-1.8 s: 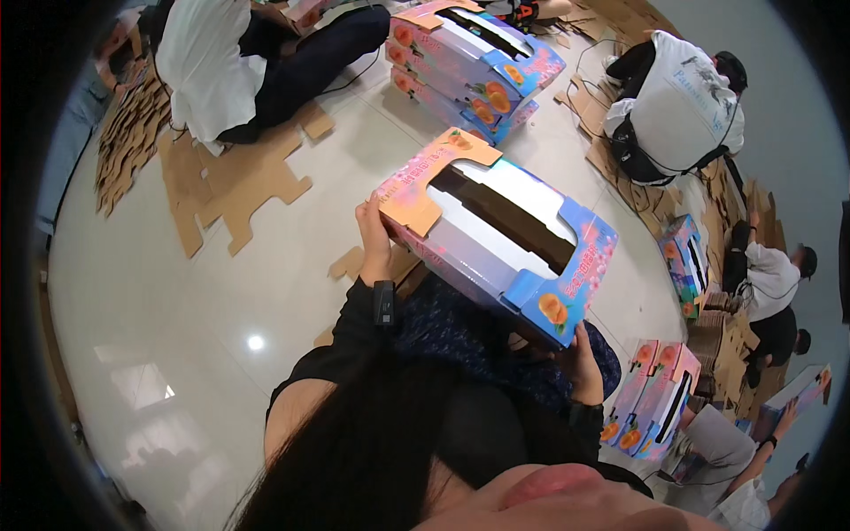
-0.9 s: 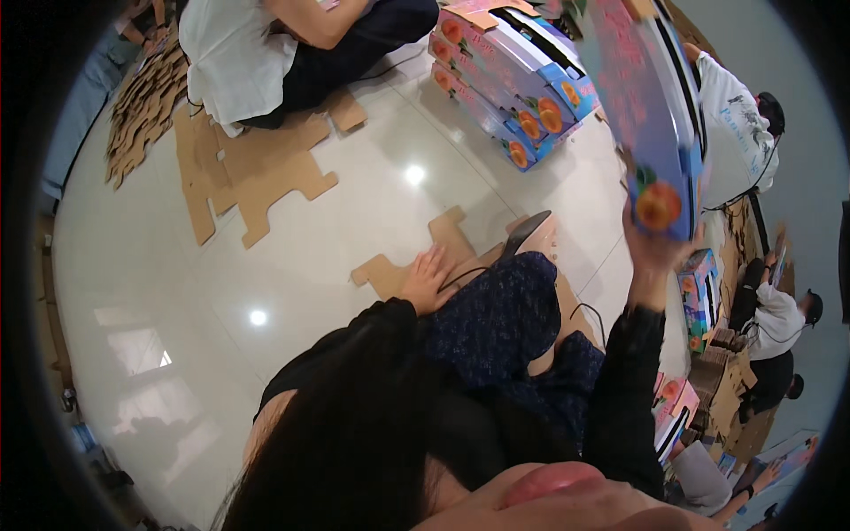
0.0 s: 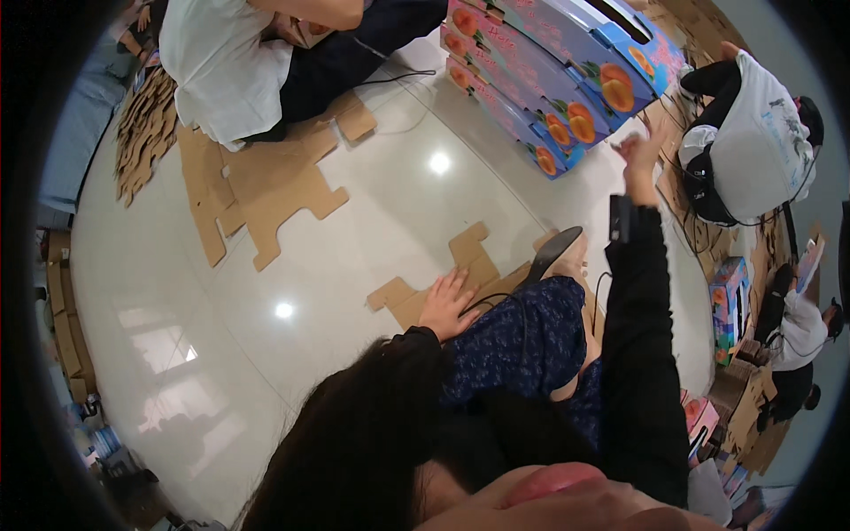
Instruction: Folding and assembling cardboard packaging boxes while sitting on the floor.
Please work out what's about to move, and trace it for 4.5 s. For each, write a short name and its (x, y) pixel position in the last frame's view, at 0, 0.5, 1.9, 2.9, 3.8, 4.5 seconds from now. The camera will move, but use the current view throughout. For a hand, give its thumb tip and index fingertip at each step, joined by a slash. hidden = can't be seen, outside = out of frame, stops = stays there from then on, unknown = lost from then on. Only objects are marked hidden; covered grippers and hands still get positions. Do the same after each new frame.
right hand: (660, 123)/(637, 118) (527, 142)/(531, 137) (569, 161)/(546, 146) (546, 166)/(520, 125) (534, 150)/(514, 103) (524, 191)/(520, 182)

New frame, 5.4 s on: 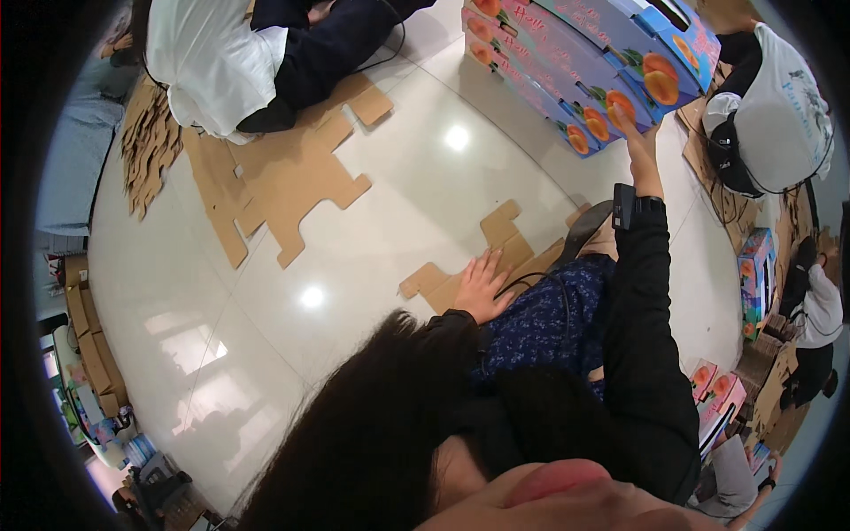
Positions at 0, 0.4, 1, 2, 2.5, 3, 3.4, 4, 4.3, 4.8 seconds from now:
left hand: (512, 292)/(510, 266) (512, 290)/(509, 264) (498, 279)/(502, 255) (504, 244)/(504, 235) (554, 246)/(558, 231) (540, 250)/(520, 245) (513, 235)/(507, 243) (613, 306)/(612, 296) (627, 378)/(633, 371) (627, 349)/(634, 339)
right hand: (617, 108)/(649, 100) (616, 99)/(646, 89) (648, 332)/(661, 314) (653, 434)/(659, 426) (583, 465)/(581, 465) (589, 468)/(591, 465) (613, 447)/(615, 442) (651, 446)/(650, 445) (694, 453)/(695, 453) (676, 351)/(676, 344)

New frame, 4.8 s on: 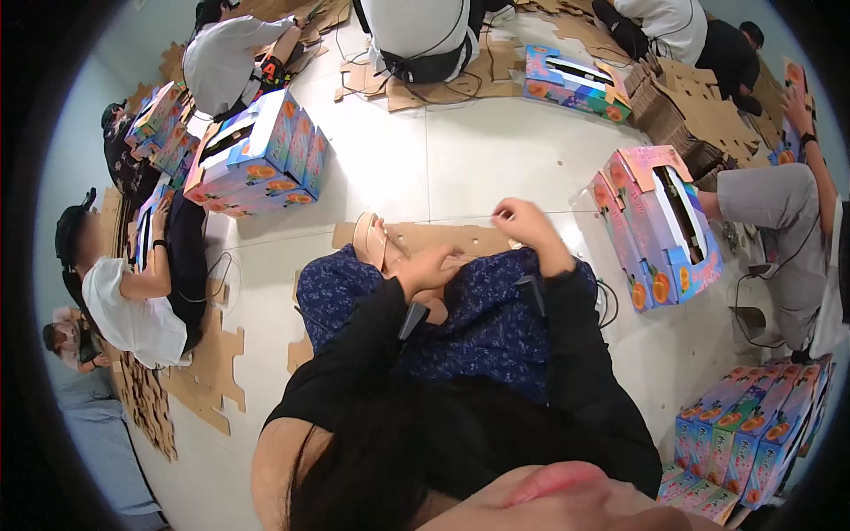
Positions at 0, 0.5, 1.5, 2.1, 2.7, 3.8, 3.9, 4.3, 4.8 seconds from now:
blue and orange peach carton with green stripes: (575, 81) (575, 81) (570, 85) (574, 109) (516, 158) (504, 160) (505, 160) (504, 159) (449, 149)
left hand: (457, 269)/(460, 256) (459, 253)/(456, 221) (459, 262)/(459, 233) (457, 258)/(456, 231) (423, 204)/(402, 183) (407, 255)/(407, 252) (408, 253)/(408, 250) (416, 261)/(416, 257) (397, 219)/(377, 201)
right hand: (495, 220)/(497, 215) (483, 252)/(490, 242) (531, 76)/(540, 55) (532, 140)/(536, 114) (471, 223)/(467, 192) (487, 205)/(486, 170) (489, 201)/(485, 167) (493, 202)/(477, 166) (459, 206)/(450, 150)

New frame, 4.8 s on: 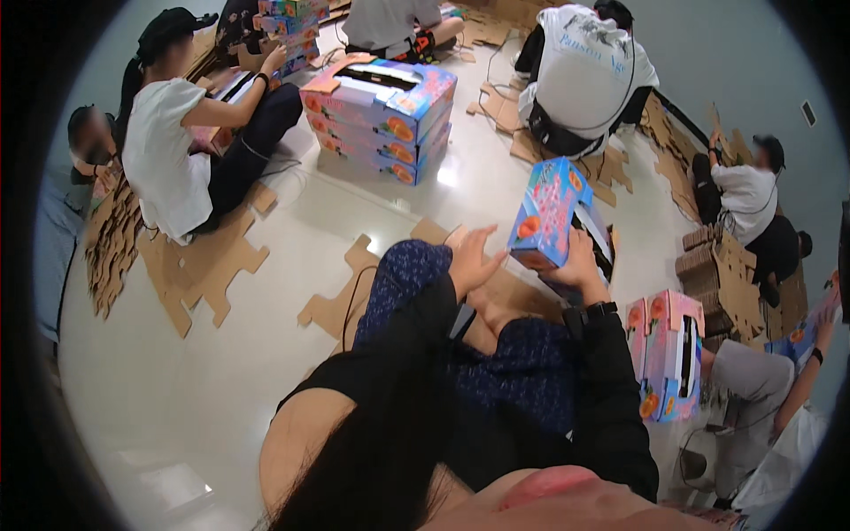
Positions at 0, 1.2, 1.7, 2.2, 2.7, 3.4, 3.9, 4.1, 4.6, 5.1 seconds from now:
blue and orange peach carton with green stripes: (564, 223) (564, 268) (550, 259) stops
left hand: (503, 253)/(494, 227) (493, 287)/(497, 259) (489, 292)/(494, 258) (481, 295)/(493, 260) (480, 294)/(495, 258) (482, 294)/(495, 259) (483, 300)/(495, 261) (485, 306)/(495, 262) (487, 316)/(491, 263) (495, 314)/(503, 261)
right hand: (548, 271)/(567, 225) (518, 289)/(539, 250) (512, 283)/(533, 247) (576, 314)/(590, 302) (566, 309)/(580, 282) (565, 305)/(586, 277) (559, 318)/(586, 281) (559, 325)/(585, 283) (553, 327)/(583, 287) (553, 318)/(583, 279)

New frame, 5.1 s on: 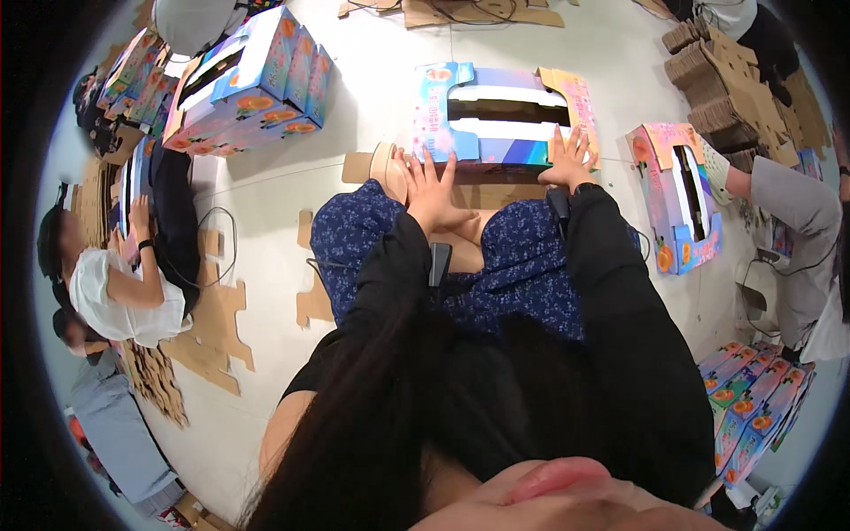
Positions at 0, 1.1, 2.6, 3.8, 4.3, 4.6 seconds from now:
left hand: (471, 214)/(451, 153) (499, 161)/(474, 115) (487, 166)/(466, 121) (445, 122)/(410, 104) (411, 136)/(391, 141) (433, 143)/(408, 145)
right hand: (543, 183)/(559, 125) (543, 103)/(568, 83) (527, 83)/(558, 83) (552, 135)/(557, 122) (587, 152)/(595, 164) (589, 136)/(574, 154)

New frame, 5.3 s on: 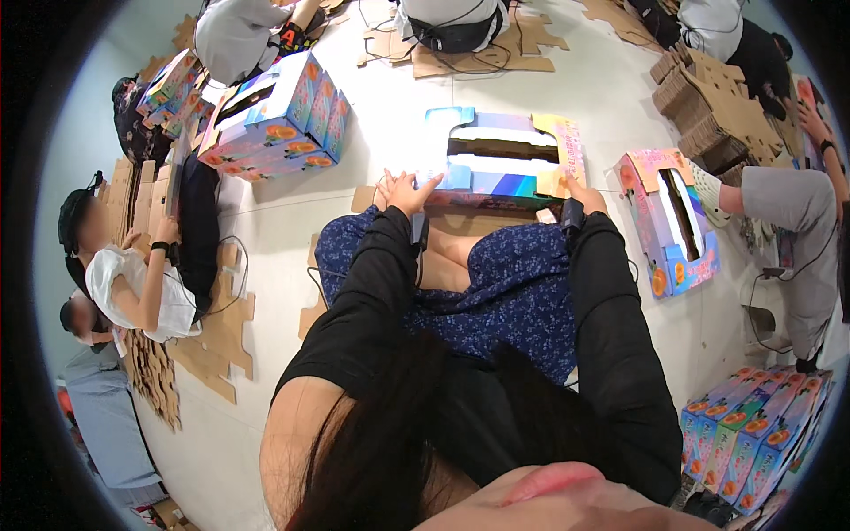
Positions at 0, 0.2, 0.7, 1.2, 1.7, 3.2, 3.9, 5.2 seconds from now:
blue and orange peach carton with green stripes: (502, 158) (500, 153) (488, 143) (495, 148) (490, 147) (536, 145) (536, 150) (358, 144)
left hand: (441, 182)/(423, 177) (439, 182)/(412, 171) (419, 161)/(403, 156) (426, 161)/(408, 150) (426, 161)/(403, 149) (419, 158)/(425, 162) (446, 171)/(444, 172) (314, 253)/(314, 209)
right hand: (567, 173)/(579, 197) (567, 168)/(584, 189) (596, 152)/(586, 155) (595, 158)/(586, 161) (596, 157)/(587, 161) (584, 163)/(567, 181) (470, 170)/(497, 132) (409, 273)/(349, 274)

